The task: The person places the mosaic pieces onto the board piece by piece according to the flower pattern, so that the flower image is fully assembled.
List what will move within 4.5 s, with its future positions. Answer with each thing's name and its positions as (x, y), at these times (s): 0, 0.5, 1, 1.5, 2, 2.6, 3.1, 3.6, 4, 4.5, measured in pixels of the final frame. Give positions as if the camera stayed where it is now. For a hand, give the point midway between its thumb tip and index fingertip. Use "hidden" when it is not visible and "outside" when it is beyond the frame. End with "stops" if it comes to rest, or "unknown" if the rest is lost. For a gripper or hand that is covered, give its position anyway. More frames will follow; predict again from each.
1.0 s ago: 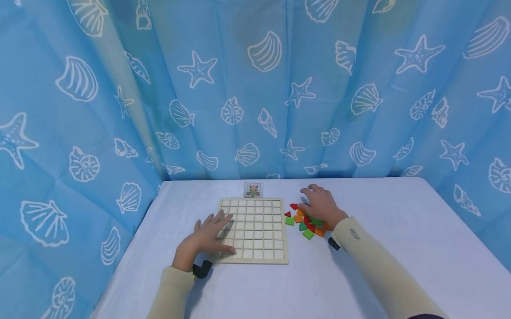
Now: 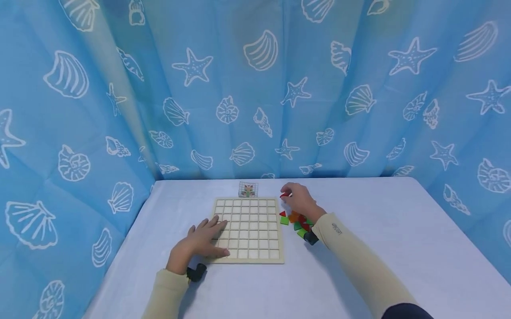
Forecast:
red quarter-circle tile: (284, 196) (270, 198) (258, 205) (253, 207) stops
right hand: (285, 194) (270, 197) (260, 200) (257, 204) stops

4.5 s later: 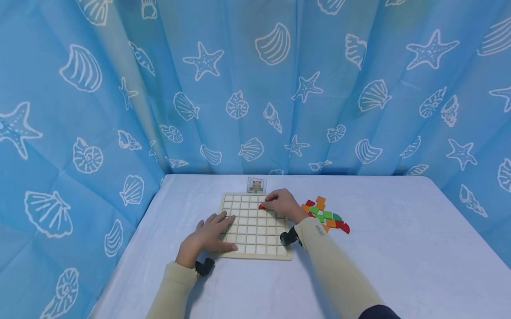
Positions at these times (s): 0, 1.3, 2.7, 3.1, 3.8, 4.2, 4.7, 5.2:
red triangle tile: hidden (291, 211) (292, 208) (291, 208) (287, 196) (279, 192) (263, 196) (253, 204)
right hand: (268, 201) (300, 194) (294, 205) (293, 206) (289, 197) (280, 194) (266, 198) (257, 201)

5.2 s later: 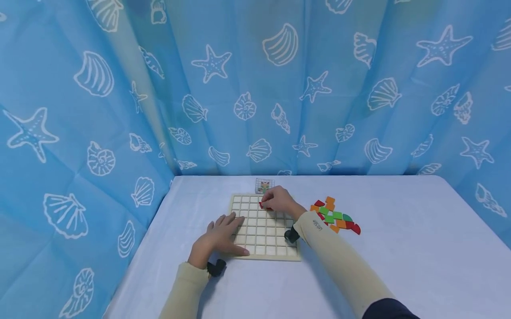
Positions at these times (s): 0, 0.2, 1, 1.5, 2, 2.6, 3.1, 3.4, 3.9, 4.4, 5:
right hand: (265, 202) (266, 203) (264, 204) (264, 204) (264, 203) (264, 203) (267, 197) (276, 193) (297, 190) (315, 193) (329, 201)

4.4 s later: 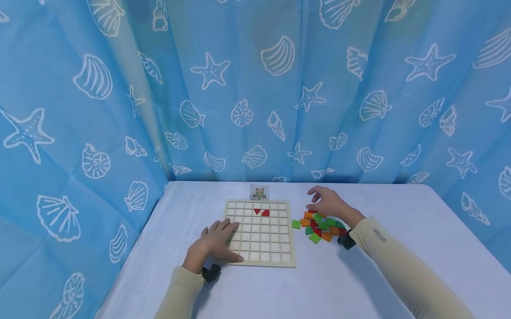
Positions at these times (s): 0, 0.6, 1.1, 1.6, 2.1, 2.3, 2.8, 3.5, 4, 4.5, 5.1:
red quarter-circle tile: (317, 231) (317, 231) (317, 231) (317, 231) (317, 231) (317, 230) (317, 230) (309, 212) (298, 210) (291, 206) (291, 217)
right hand: (309, 198) (323, 207) (334, 215) (350, 227) (321, 227) (317, 227) (317, 230) (307, 213) (296, 211) (292, 206) (291, 213)

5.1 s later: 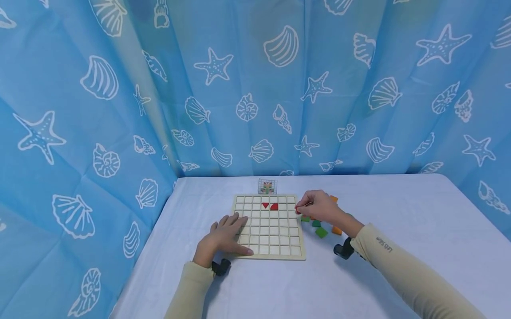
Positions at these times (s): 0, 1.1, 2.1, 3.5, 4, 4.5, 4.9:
red quarter-circle tile: (299, 211) (295, 207) (271, 195) (255, 206) stops
right hand: (299, 207) (294, 208) (273, 194) (260, 203) (266, 199) (292, 197) (304, 196)

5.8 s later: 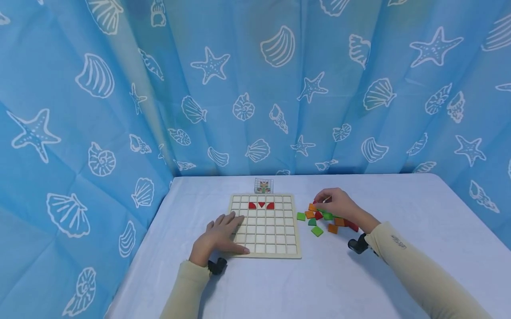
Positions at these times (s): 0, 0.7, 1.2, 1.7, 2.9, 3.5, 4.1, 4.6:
orange square tile: (332, 229) (332, 229) (332, 229) (331, 229) (330, 209) (319, 202) (309, 187) (290, 179)
right hand: (315, 202) (326, 221) (329, 227) (328, 227) (325, 209) (316, 202) (306, 188) (289, 178)

